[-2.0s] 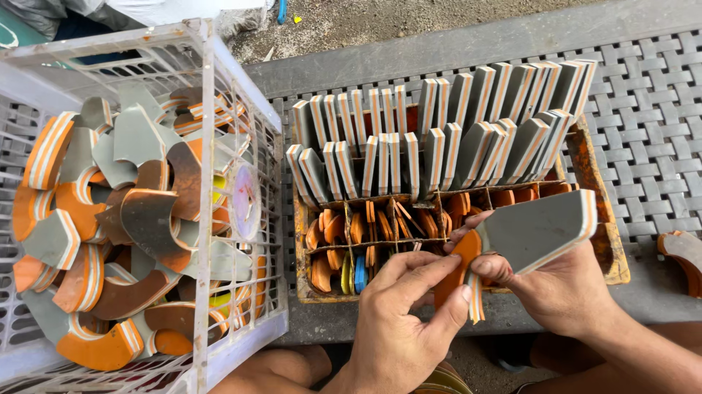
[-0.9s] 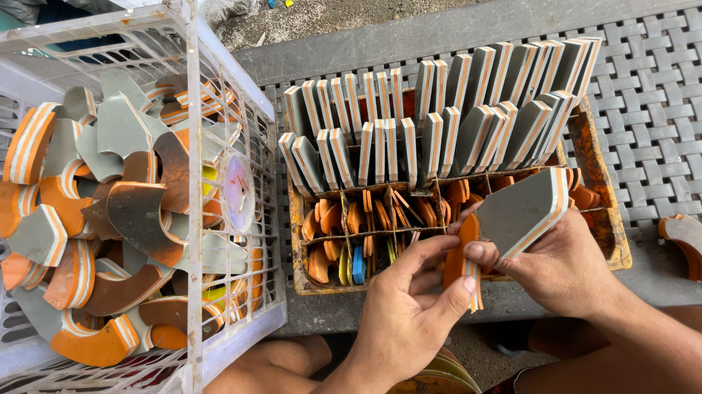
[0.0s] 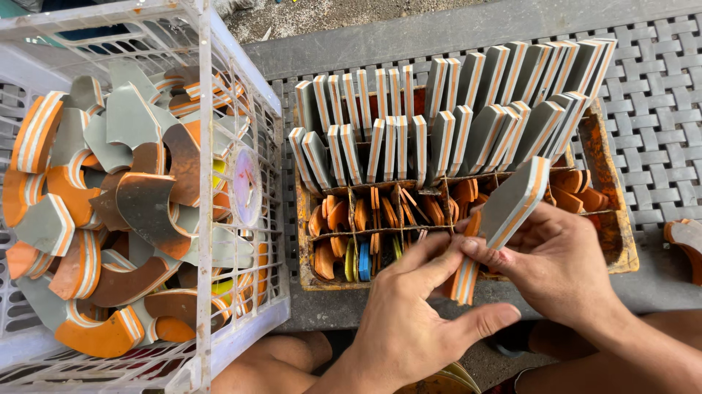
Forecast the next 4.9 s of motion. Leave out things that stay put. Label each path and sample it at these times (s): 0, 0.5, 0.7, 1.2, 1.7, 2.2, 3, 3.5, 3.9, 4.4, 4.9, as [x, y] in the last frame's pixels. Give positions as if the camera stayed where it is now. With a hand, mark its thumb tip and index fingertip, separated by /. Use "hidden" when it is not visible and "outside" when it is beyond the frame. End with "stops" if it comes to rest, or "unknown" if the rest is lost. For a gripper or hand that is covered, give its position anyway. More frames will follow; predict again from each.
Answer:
grey knife-shaped blank with orange handle: [490, 228] [475, 223] [479, 220] [529, 246] [533, 264] [506, 244] [484, 232] [481, 233] [478, 233] [500, 252] [501, 265]
left hand: [498, 304]/[467, 240] [461, 278]/[444, 229] [483, 290]/[446, 241] [495, 303]/[505, 271] [501, 318]/[508, 284] [527, 358]/[514, 278] [484, 298]/[468, 250] [515, 321]/[496, 271] [504, 313]/[481, 281] [526, 362]/[520, 281] [521, 375]/[503, 311]
right hand: [476, 246]/[479, 229] [485, 245]/[475, 221] [496, 239]/[482, 218] [540, 299]/[473, 230] [515, 292]/[480, 258] [534, 271]/[467, 267] [485, 270]/[474, 244] [500, 277]/[460, 255] [502, 276]/[460, 263] [535, 282]/[465, 271] [540, 302]/[490, 308]

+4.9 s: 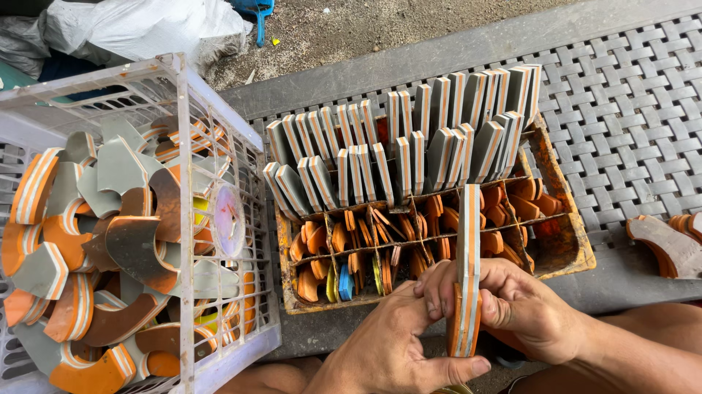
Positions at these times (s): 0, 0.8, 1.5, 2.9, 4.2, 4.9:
grey knife-shaped blank with orange handle: [466, 274] [57, 252] [62, 292] stops
grey layered knife-shaped blank: [486, 150] [486, 150] [486, 150] [486, 150] [520, 229] [426, 220]
curved orange handle piece: hidden hidden hidden [588, 183] [610, 233] [487, 245]
left hand: [482, 376]/[467, 317] [117, 339]/[165, 186] [457, 367]/[443, 327] [459, 321]/[447, 299] [489, 324]/[456, 246] [449, 290]/[440, 251]
right hand: [485, 304]/[452, 314] [553, 200]/[525, 202] [555, 260]/[552, 255] [597, 143]/[570, 131] [567, 217]/[543, 188] [492, 233]/[482, 219]

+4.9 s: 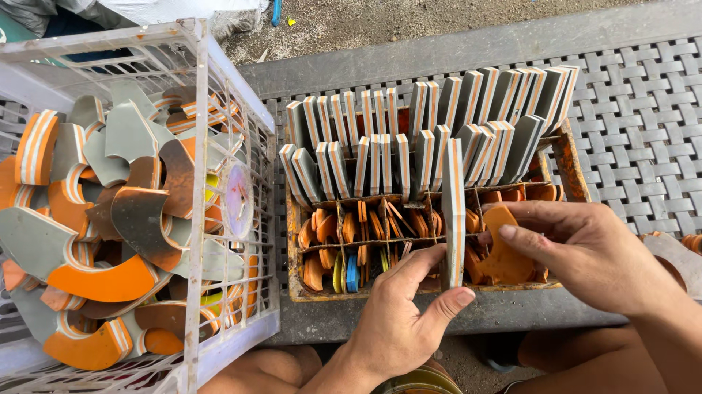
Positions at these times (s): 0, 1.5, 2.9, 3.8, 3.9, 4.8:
grey layered knife-shaped blank: [454, 217] [451, 203] [497, 240] [487, 236] [487, 236] [492, 251]
curved orange handle piece: [505, 247] [439, 255] [466, 275] [463, 273] [463, 273] [464, 284]
left hand: [474, 292]/[462, 250] [456, 277]/[459, 250] [469, 292]/[479, 278] [467, 289]/[480, 288] [467, 289]/[480, 288] [469, 299]/[477, 294]
right hand: [513, 235]/[501, 221] [482, 285]/[476, 261] [472, 270]/[466, 249] [461, 270]/[463, 264] [464, 271]/[462, 263] [466, 277]/[459, 265]

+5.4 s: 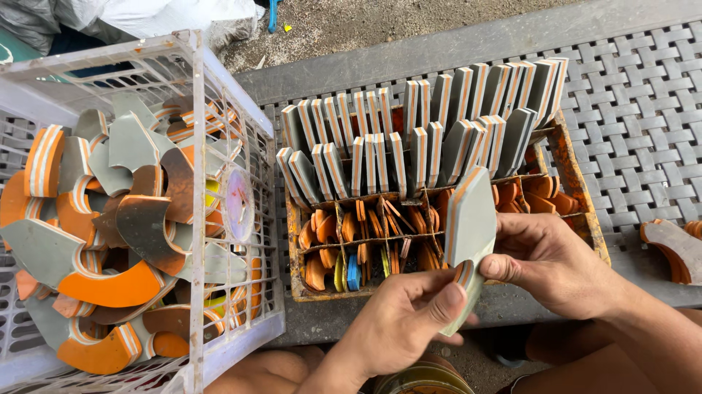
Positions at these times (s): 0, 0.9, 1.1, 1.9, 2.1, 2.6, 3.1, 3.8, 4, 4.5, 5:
grey layered knife-shaped blank: [468, 241] [524, 280] [485, 241] [510, 228] [498, 226] [520, 247] [501, 261] [419, 224] [384, 219] [395, 213] [397, 212]
curved orange handle piece: [457, 279] [480, 305] [460, 276] [476, 281] [473, 284] [471, 292] [465, 292] [437, 288] [406, 251] [414, 250] [417, 251]
left hand: [460, 286]/[477, 282] [477, 328]/[488, 298] [472, 298]/[478, 275] [479, 299]/[484, 281] [476, 298]/[481, 280] [472, 309]/[484, 297] [481, 315]/[492, 299] [442, 270]/[450, 240] [413, 243]/[416, 216] [421, 243]/[424, 222] [424, 243]/[427, 223]
right hand: [488, 263]/[465, 251] [506, 280]/[481, 259] [477, 281]/[456, 246] [478, 255]/[444, 244] [471, 247]/[444, 254] [493, 281]/[461, 256] [466, 281]/[458, 259] [594, 173]/[590, 163] [590, 239]/[581, 231] [556, 268]/[552, 249] [548, 262]/[550, 253]

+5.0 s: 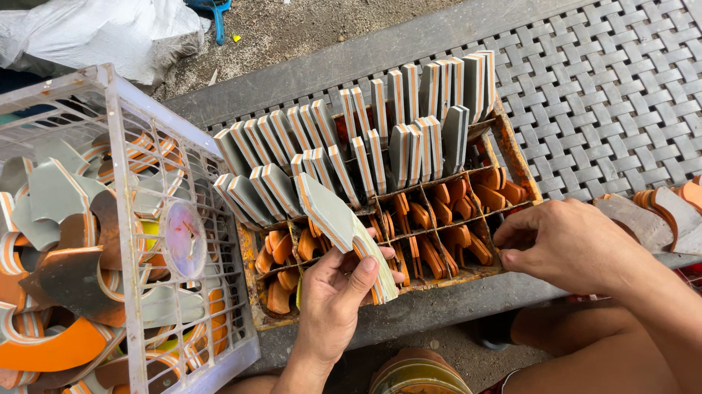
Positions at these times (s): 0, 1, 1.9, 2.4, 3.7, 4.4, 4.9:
grey layered knife-shaped blank: [342, 230] [352, 226] [378, 243] [387, 231] [371, 228] [394, 241] [393, 257]
curved orange handle piece: [366, 266] [366, 266] [382, 282] [384, 272] [374, 270] [386, 272] [386, 318]
curved orange handle piece: hidden [478, 240] [413, 269] [402, 275] [389, 265] [404, 292] [405, 312]
left hand: [370, 258]/[376, 235] [368, 261]/[391, 254] [390, 282]/[400, 255] [389, 273]/[395, 242] [383, 268]/[393, 242] [393, 281]/[381, 232] [387, 309]/[389, 243]
right hand: [500, 256]/[503, 245] [489, 252]/[485, 221] [412, 259]/[404, 222] [400, 255]/[394, 236] [397, 328]/[378, 217] [404, 263]/[390, 239] [414, 269]/[396, 253]

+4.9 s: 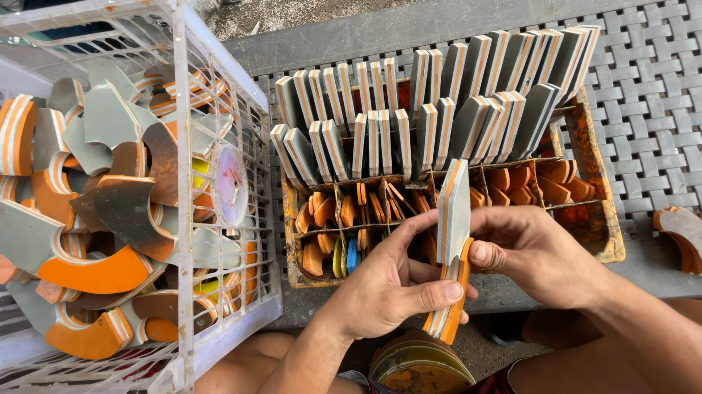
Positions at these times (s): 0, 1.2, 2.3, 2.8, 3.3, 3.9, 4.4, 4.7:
grey layered knife-shaped blank: [453, 235] [476, 202] [477, 222] [494, 263] [474, 240] [530, 294] [487, 306] [476, 317]
curved orange handle piece: [437, 295] [468, 270] [446, 269] [461, 287] [454, 276] [489, 323] [474, 328] [471, 358]
curved orange handle piece: [458, 293] [497, 273] [476, 259] [476, 332] [477, 310] [512, 345] [496, 354] [492, 365]
left hand: [453, 285]/[448, 220] [487, 322]/[462, 254] [472, 283]/[452, 276] [482, 310]/[493, 286] [477, 291]/[488, 279] [442, 258]/[500, 286] [467, 275]/[493, 315] [471, 285]/[493, 299]
right hand: [474, 251]/[450, 233] [499, 256]/[508, 245] [491, 251]/[471, 221] [500, 270]/[459, 236] [469, 257]/[451, 243] [574, 190]/[487, 259] [570, 222]/[462, 266] [543, 265]/[457, 276]

